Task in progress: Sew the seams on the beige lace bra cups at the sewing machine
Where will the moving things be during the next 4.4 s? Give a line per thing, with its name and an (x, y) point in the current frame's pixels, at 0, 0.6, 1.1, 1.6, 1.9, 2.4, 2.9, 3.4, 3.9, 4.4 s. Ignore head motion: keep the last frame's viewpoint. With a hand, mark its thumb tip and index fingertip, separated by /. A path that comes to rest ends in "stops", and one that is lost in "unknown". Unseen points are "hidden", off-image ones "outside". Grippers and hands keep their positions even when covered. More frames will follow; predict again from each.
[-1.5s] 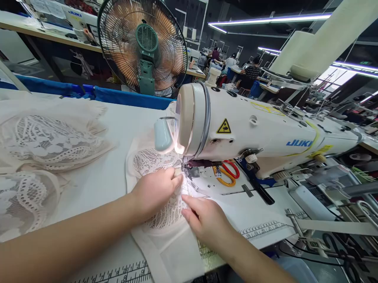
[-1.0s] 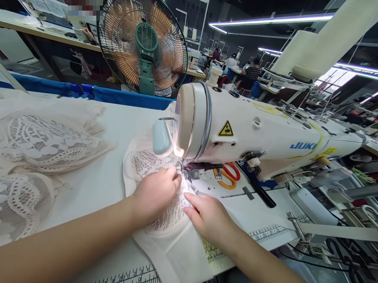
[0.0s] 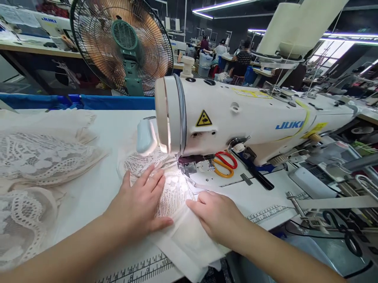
beige lace bra: (165, 193) (166, 183) (169, 177) (163, 174) (162, 169) (163, 166) (163, 162) (162, 162) (157, 160) (153, 153)
left hand: (169, 216)/(166, 180) (165, 193)/(162, 170) (165, 177)/(165, 167) (175, 208)/(174, 188) (178, 206)/(173, 183) (181, 206)/(176, 178) (174, 199)/(175, 175) (184, 224)/(193, 220) (177, 201)/(186, 202) (170, 185)/(179, 189)
right hand: (200, 214)/(191, 210) (198, 198)/(188, 193) (196, 210)/(180, 179) (200, 209)/(180, 175) (204, 207)/(188, 189) (214, 216)/(202, 214) (213, 220)/(199, 217) (209, 220)/(199, 221) (202, 205)/(193, 204) (200, 199)/(185, 185)

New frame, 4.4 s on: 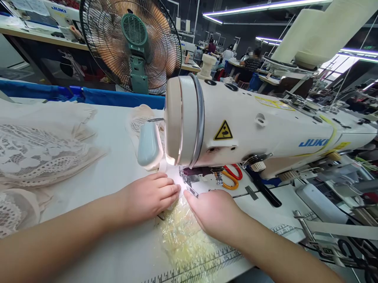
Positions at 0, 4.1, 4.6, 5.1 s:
beige lace bra: (155, 157) (158, 121) stops
beige lace bra: (30, 175) hidden hidden outside
left hand: (171, 196)/(181, 199) outside (133, 282)/(133, 249) unknown
right hand: (203, 213)/(186, 194) outside outside (176, 271)/(183, 273)

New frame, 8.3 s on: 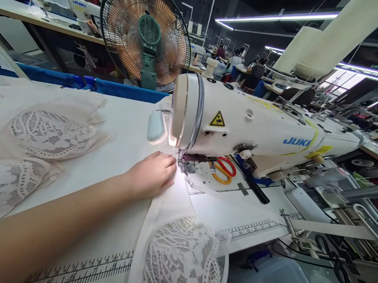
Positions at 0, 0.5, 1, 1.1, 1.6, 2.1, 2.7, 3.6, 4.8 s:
beige lace bra: (177, 236) (169, 227) (161, 218) (161, 214) (154, 209) (149, 202) (153, 208) (141, 198) hidden

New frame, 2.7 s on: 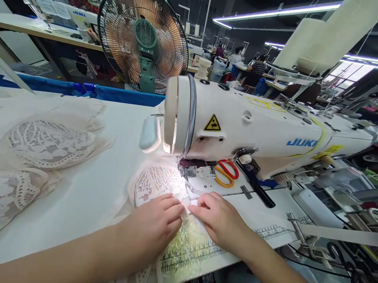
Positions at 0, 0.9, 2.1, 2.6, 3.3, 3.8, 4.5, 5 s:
beige lace bra: (152, 216) (140, 205) hidden (149, 194) (154, 192) stops
left hand: (177, 227)/(179, 231) (171, 186)/(181, 193) unknown
right hand: (204, 214)/(188, 211) (193, 210)/(181, 188) (191, 215)/(185, 219) (159, 222)/(155, 222) (181, 204)/(178, 190) (180, 205)/(180, 186) stops

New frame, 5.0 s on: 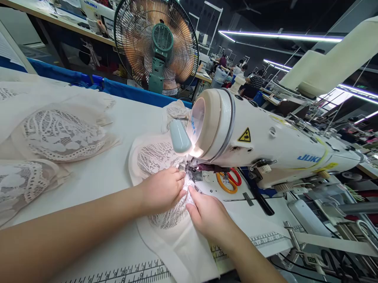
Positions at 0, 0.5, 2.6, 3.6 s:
beige lace bra: (164, 195) (163, 192) (177, 174) (168, 147)
left hand: (184, 189)/(183, 185) (179, 186)/(180, 179) (176, 162)/(175, 156) (185, 207)/(192, 210)
right hand: (190, 205)/(187, 188) (190, 201)/(190, 182) (212, 232)/(192, 200) (211, 220)/(192, 208)

